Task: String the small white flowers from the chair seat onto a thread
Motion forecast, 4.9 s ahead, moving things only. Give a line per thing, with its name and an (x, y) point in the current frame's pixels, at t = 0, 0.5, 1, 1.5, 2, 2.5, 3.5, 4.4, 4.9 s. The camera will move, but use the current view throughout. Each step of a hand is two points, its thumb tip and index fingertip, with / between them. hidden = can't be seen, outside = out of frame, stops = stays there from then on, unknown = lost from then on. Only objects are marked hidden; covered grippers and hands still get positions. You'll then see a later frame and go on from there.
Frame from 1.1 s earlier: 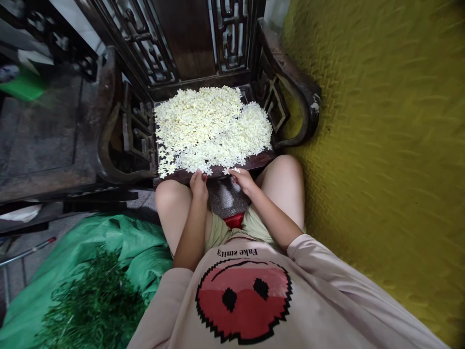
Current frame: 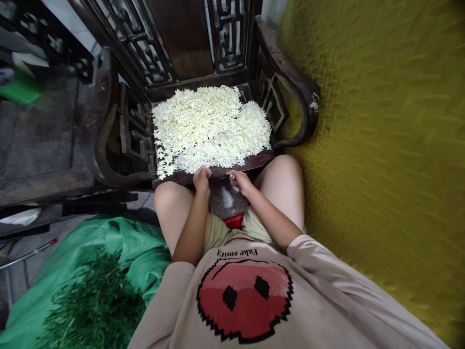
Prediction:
left hand: (203, 165)/(207, 167) (224, 174)/(224, 172) (226, 182)/(225, 177) (222, 177)/(220, 173) (221, 174)/(218, 170) (224, 175)/(223, 172) stops

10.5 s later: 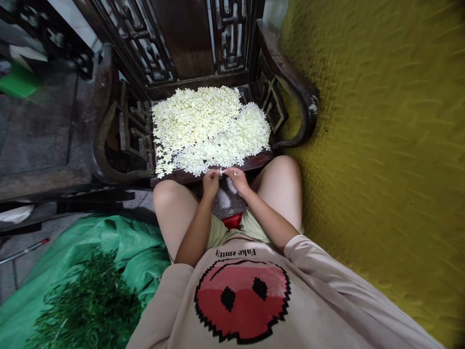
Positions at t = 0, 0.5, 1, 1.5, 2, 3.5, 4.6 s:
left hand: (220, 170)/(220, 174) (194, 167)/(198, 169) (220, 170)/(220, 174) (218, 172)/(218, 175) (224, 176)/(225, 177) stops
right hand: (225, 170)/(225, 172) (238, 161)/(236, 162) (232, 160)/(233, 160) (222, 173)/(223, 175) (227, 176)/(227, 178) stops

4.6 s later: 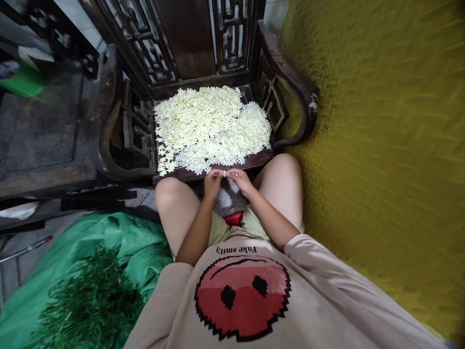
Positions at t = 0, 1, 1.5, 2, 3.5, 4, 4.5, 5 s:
small white flowers being strung together: (225, 173) (226, 174) (222, 174) (222, 174) hidden (227, 168) (235, 176) (231, 178)
left hand: (223, 171)/(224, 172) (227, 174)/(226, 175) (224, 173)/(222, 174) (225, 174)/(222, 176) (201, 152)/(201, 156) (228, 170)/(227, 171) (203, 156)/(200, 157) (231, 179)/(231, 176)
right hand: (225, 173)/(227, 175) (227, 172)/(227, 173) (224, 174)/(223, 176) (223, 176)/(223, 176) (234, 162)/(236, 165) (229, 167)/(229, 168) (232, 165)/(226, 170) (230, 166)/(219, 173)

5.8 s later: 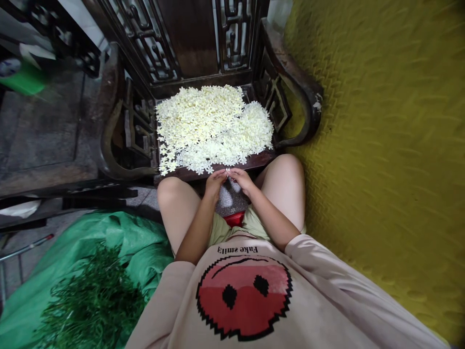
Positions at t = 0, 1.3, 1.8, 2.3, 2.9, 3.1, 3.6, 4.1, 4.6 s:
left hand: (228, 173)/(225, 171) (227, 172)/(226, 173) (227, 171)/(227, 172) (230, 172)/(229, 174) (221, 171)/(222, 174) (222, 171)/(223, 174) (223, 170)/(223, 171) (220, 171)/(221, 172) (216, 166)/(216, 170)

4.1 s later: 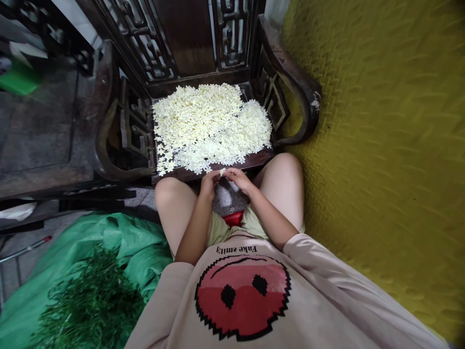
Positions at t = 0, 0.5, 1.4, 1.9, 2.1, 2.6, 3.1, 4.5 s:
small white flowers being strung together: (222, 172) (223, 170) (222, 171) (225, 172) (222, 171) (220, 173) (220, 166) (163, 164)
left hand: (218, 171)/(219, 172) (214, 166)/(214, 170) (218, 168)/(216, 171) (225, 173)/(223, 175) (220, 172)/(221, 175) (217, 169)/(214, 177) (219, 164)/(217, 167) (163, 171)/(166, 170)
right hand: (224, 172)/(224, 176) (225, 171)/(227, 176) (226, 169)/(228, 176) (223, 173)/(228, 179) (222, 175)/(227, 180) (235, 156)/(233, 160) (223, 162)/(224, 164) unknown

